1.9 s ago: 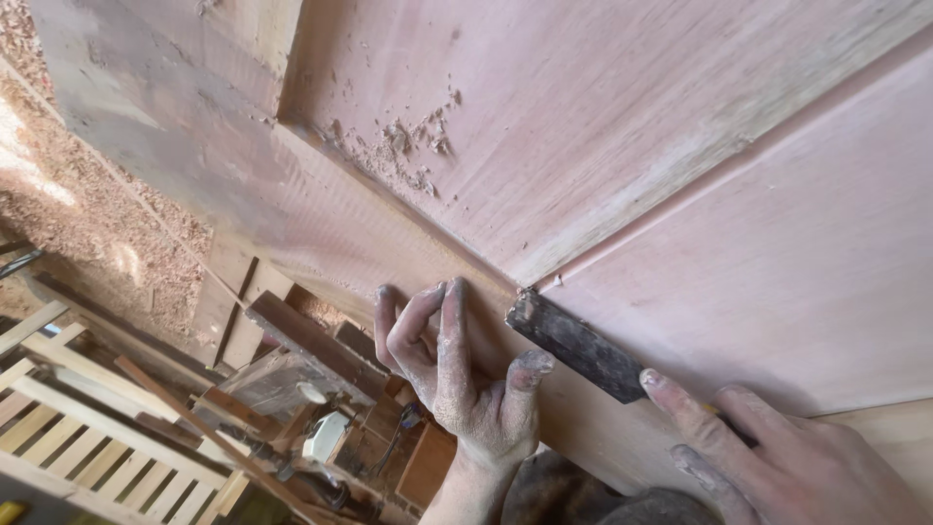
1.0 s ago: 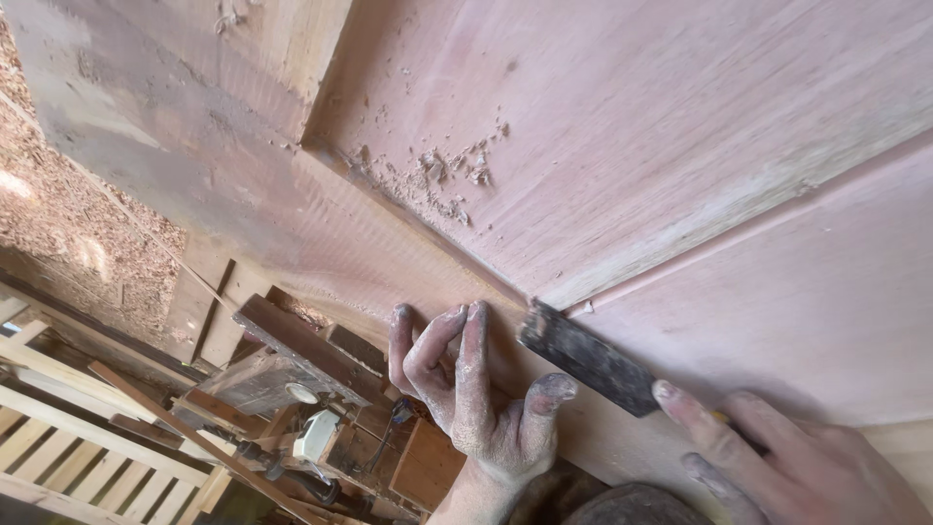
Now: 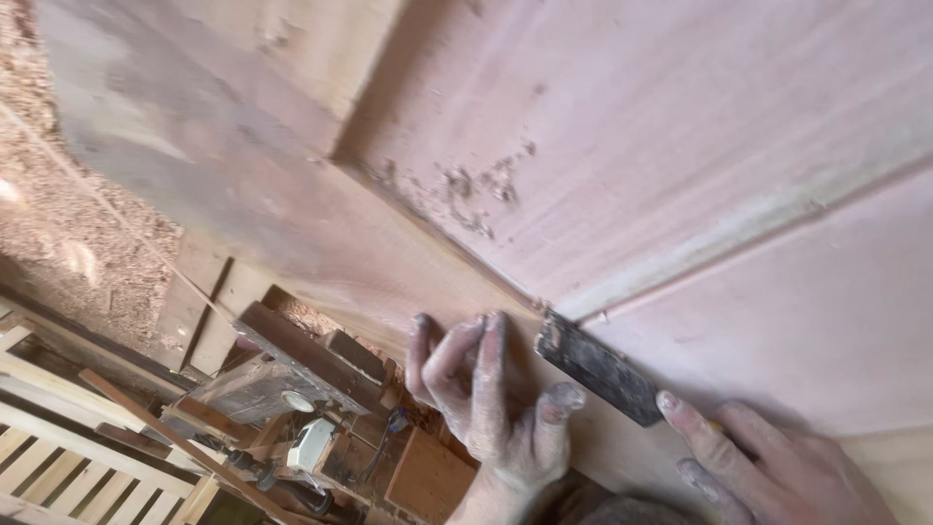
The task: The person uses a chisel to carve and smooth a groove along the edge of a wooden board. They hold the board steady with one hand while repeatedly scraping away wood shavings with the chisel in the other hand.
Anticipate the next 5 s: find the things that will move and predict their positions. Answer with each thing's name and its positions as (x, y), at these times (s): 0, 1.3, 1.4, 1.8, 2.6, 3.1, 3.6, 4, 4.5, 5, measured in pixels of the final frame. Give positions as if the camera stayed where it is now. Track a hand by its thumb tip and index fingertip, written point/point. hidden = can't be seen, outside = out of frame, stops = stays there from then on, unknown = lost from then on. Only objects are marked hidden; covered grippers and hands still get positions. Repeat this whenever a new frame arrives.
chisel with yellow and black handle: (717, 427) (705, 416) (814, 428) (839, 412) (853, 242) (768, 162) (769, 164) (826, 193) (758, 155) (874, 230)
left hand: (575, 398)/(497, 321) (545, 392)/(495, 317) (579, 366)/(532, 306) (520, 243)/(523, 232) (384, 245)/(321, 205) (390, 237)/(325, 197) (383, 233)/(321, 183) (377, 213)/(318, 173) stops
right hand: (698, 484)/(674, 409) (696, 442)/(681, 365) (770, 439)/(774, 378) (838, 411)/(871, 326) (604, 269)/(565, 205) (508, 218)/(500, 196) (498, 200)/(529, 219) (551, 236)/(590, 251) (509, 199)/(542, 225) (589, 268)/(614, 278)

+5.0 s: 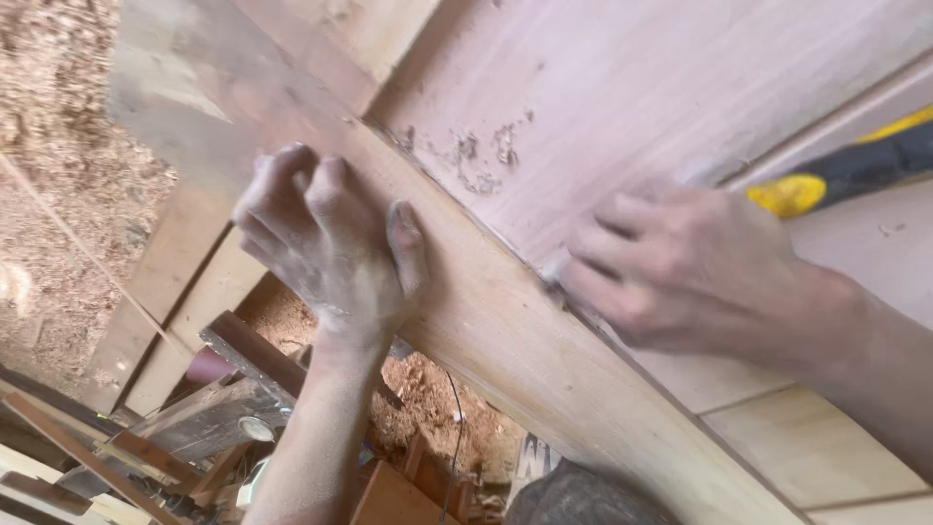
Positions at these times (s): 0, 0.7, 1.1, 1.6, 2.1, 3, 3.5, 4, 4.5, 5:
chisel with yellow and black handle: (780, 197) (819, 301) (836, 338) (778, 498) outside (726, 463) (676, 449) (676, 449) (653, 428) (657, 428)
left hand: (393, 193)/(333, 155) (383, 196)/(336, 157) (370, 209)/(327, 170) (477, 261)/(468, 235) outside/(855, 490) (593, 429)/(561, 417) (650, 425)/(618, 406) (639, 416)/(612, 402) (630, 420)/(599, 393) (642, 430)/(604, 392)
right hand: (569, 240)/(590, 249) (604, 303)/(620, 311) (629, 352)/(645, 344) (759, 480)/(766, 459) outside/(881, 502) (742, 512)/(720, 436) (717, 512)/(686, 442) (721, 516)/(679, 436) (707, 498)/(660, 414) (702, 496)/(661, 410)

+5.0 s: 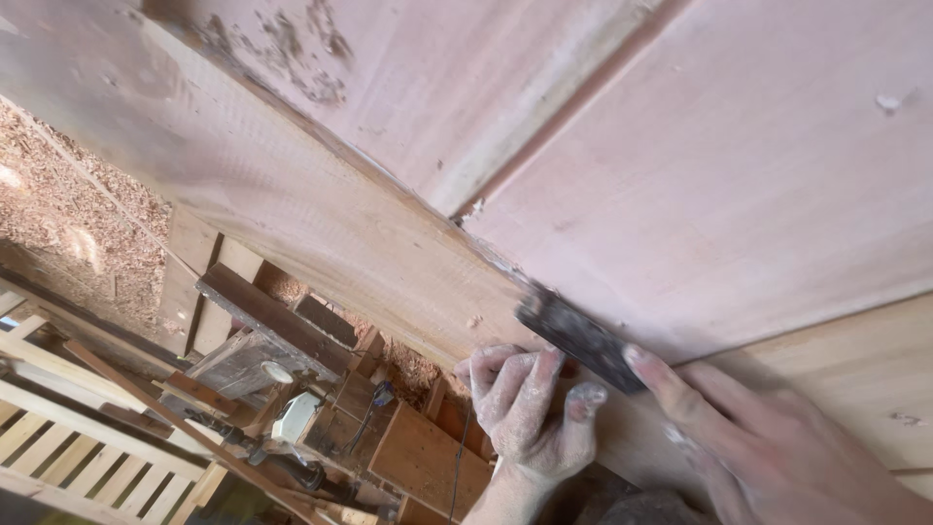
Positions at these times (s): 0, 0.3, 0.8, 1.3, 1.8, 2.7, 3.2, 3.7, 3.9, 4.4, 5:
chisel with yellow and black handle: (649, 381) (642, 375) (674, 401) (604, 365) (742, 421) (630, 378) (604, 369) (551, 344) (535, 336) (788, 380) (830, 379)
left hand: (601, 387)/(558, 343) (591, 383)/(535, 332) (593, 392)/(533, 334) (558, 402)/(508, 337) (504, 326)/(470, 297) (537, 341)/(436, 256) (537, 332)/(418, 250) (549, 317)/(402, 238) (550, 326)/(411, 248) (518, 286)/(466, 218) (416, 197)/(410, 179)
right hand: (693, 454)/(655, 361) (695, 463)/(659, 367) (713, 476)/(679, 383) (639, 422)/(598, 343) (700, 425)/(683, 326) (652, 443)/(614, 340) (646, 419)/(586, 333) (569, 387)/(538, 305) (536, 370)/(510, 288) (747, 393)/(715, 321) (740, 351)/(731, 320)

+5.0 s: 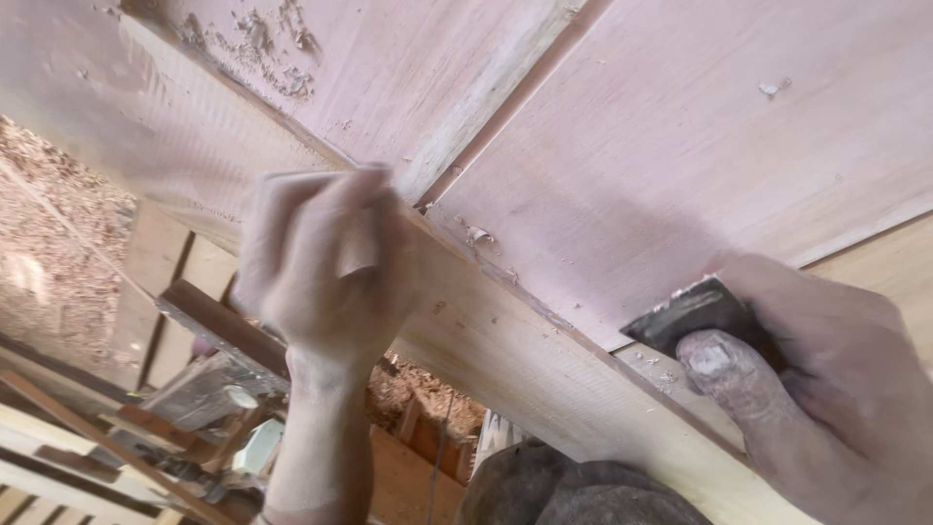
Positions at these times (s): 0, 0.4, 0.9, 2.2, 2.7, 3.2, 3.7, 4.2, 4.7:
chisel with yellow and black handle: (751, 343) (694, 264) (762, 209) (682, 151) (829, 294) (724, 220) (789, 225) (747, 212) (725, 150)
left hand: (382, 194)/(375, 176) (485, 229)/(467, 218) (413, 216)/(363, 176) (415, 236)/(372, 188) (431, 235)/(391, 193) (418, 245)/(374, 200) (419, 248)/(377, 200) (425, 236)/(386, 191) (434, 238)/(393, 191)
right hand: (675, 323)/(669, 300) (612, 263)/(618, 214) (513, 256)/(542, 230) (477, 197)/(505, 214) (614, 314)/(617, 303) (533, 248)/(566, 267) (549, 250)/(589, 250) (554, 274)/(567, 264) (513, 207)/(509, 198)

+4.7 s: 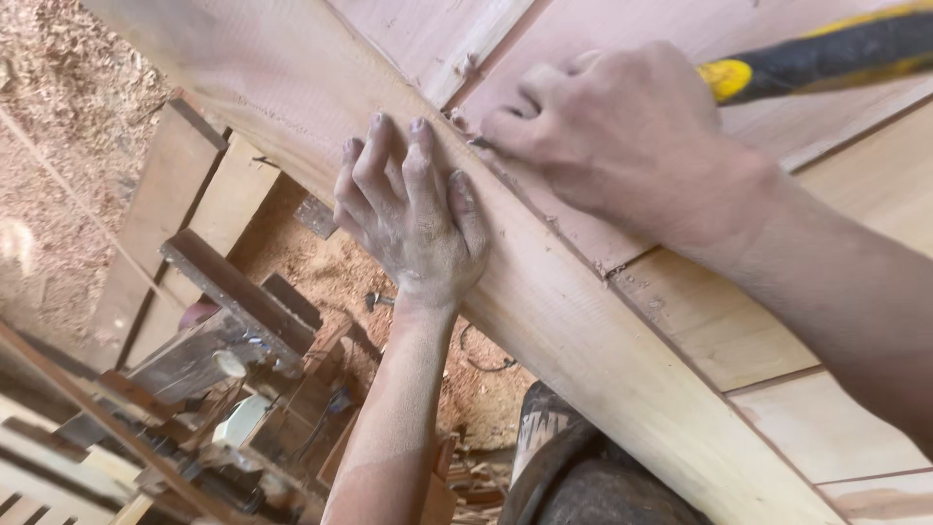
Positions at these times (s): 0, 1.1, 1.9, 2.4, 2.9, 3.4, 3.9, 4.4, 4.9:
chisel with yellow and black handle: (720, 80) (801, 196) (748, 209) (852, 307) (789, 251) (844, 296) (784, 262) (847, 313) outside
left hand: (450, 169)/(418, 117) (440, 163)/(415, 120) (420, 169)/(390, 114) (419, 168)/(395, 116) (417, 171)/(389, 115) (414, 161)/(387, 108) (416, 170)/(383, 114) (407, 157)/(383, 113) (487, 217)/(481, 183)
right hand: (528, 135)/(524, 127) (606, 235)/(638, 242) (584, 223)/(619, 244) (674, 328)/(686, 319) (614, 263)/(654, 286) (671, 337)/(693, 326) (619, 264)/(660, 288) (652, 322)/(695, 331) (756, 448)/(775, 434)

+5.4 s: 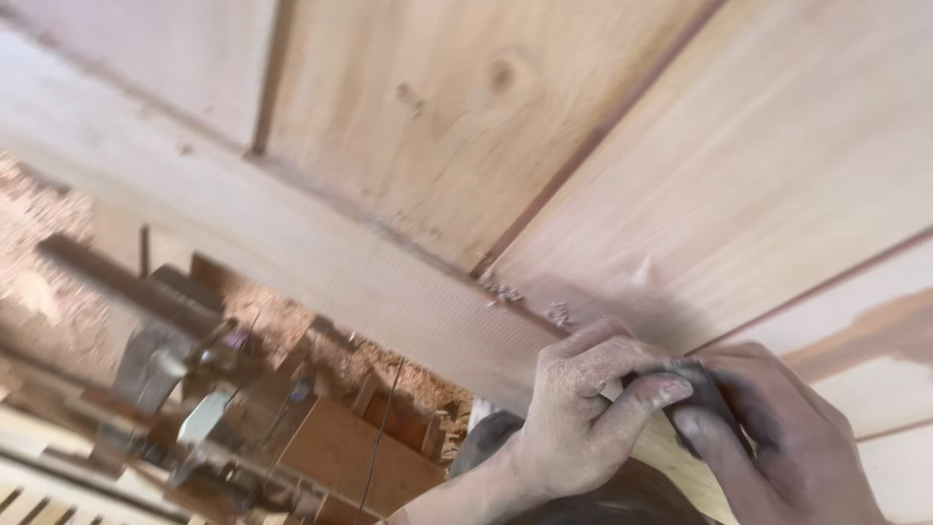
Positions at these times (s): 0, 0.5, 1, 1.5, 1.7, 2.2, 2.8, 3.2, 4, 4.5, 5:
chisel with yellow and black handle: (722, 430) (638, 402) (660, 409) (666, 427) (676, 429) (639, 412) (594, 394) (668, 423) (616, 386) (657, 403) (606, 390)
left hand: (671, 385)/(669, 366) (408, 322)/(413, 328) (484, 320)/(451, 306) (488, 321)/(460, 309) (499, 325)/(464, 312) (488, 313)/(464, 311) (464, 305)/(454, 309) (473, 313)/(458, 308) (469, 308)/(457, 307) (440, 288)/(430, 282) (411, 280)/(399, 278)
right hand: (700, 423)/(691, 375) (652, 437)/(636, 376) (689, 441)/(654, 374) (681, 459)/(659, 391) (693, 470)/(668, 395) (658, 440)/(634, 378) (630, 430)/(600, 363) (678, 453)/(654, 385) (655, 428)/(625, 359) (679, 423)/(650, 365) (632, 408)/(603, 349)

